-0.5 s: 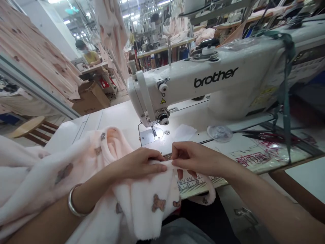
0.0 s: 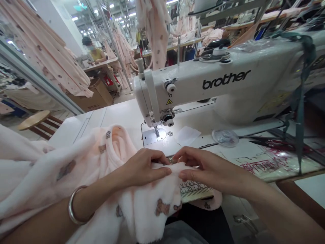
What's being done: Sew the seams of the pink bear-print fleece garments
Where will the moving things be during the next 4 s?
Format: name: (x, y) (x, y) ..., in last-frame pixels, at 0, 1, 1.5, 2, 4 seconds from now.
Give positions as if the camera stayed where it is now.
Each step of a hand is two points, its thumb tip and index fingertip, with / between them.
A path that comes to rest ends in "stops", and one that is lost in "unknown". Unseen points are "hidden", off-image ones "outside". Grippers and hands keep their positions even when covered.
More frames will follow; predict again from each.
pink bear-print fleece garment: (104, 182) (104, 162) (105, 164) (101, 165) (99, 163)
left hand: (170, 170)/(170, 170) (154, 134)/(151, 137) (154, 134)/(151, 139) (154, 132)/(146, 136) unknown

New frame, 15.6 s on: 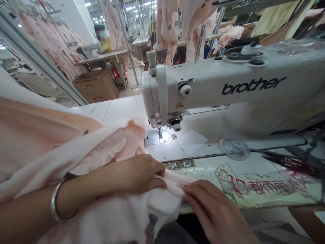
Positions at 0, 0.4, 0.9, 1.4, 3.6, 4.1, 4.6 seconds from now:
pink bear-print fleece garment: (94, 166) (95, 165) (102, 167) (103, 164) (92, 172) stops
left hand: (165, 186)/(158, 186) (167, 174)/(163, 168) (178, 178)/(173, 169) (180, 176)/(171, 177) (157, 135)/(152, 136) (157, 134)/(155, 135) (157, 134)/(152, 137)
right hand: (193, 201)/(183, 200) (188, 180)/(188, 183) (183, 174)/(188, 174) (186, 174)/(189, 176) (163, 131)/(167, 131) (179, 143)/(173, 138) (168, 169)/(159, 168)

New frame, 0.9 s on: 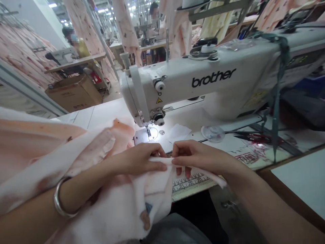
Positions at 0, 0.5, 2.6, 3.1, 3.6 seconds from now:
pink bear-print fleece garment: (91, 173) (92, 169) (81, 182) (80, 182) (82, 179)
left hand: (168, 167)/(164, 161) (169, 166)/(162, 169) (145, 133)/(141, 135) (146, 132)/(143, 133) (145, 132)/(141, 136)
right hand: (172, 162)/(176, 162) (175, 162)/(177, 164) (151, 128)/(155, 128) (167, 136)/(161, 133) (159, 162)/(151, 163)

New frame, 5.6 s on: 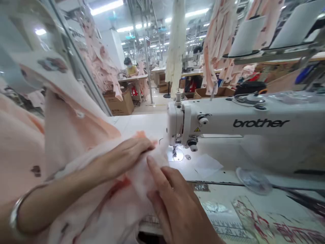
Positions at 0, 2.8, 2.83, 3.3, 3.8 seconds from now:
pink bear-print fleece garment: hidden (33, 185) (35, 180) outside hidden
left hand: (153, 146)/(155, 156) (14, 231)/(10, 213) (12, 232)/(19, 216) unknown

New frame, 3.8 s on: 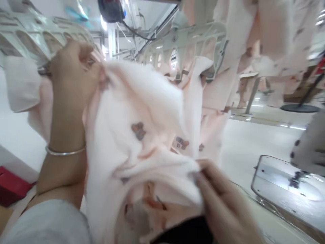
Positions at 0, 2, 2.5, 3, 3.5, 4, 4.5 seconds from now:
pink bear-print fleece garment: (140, 142) hidden (192, 153) (206, 151) (195, 160) (206, 155) (207, 153)

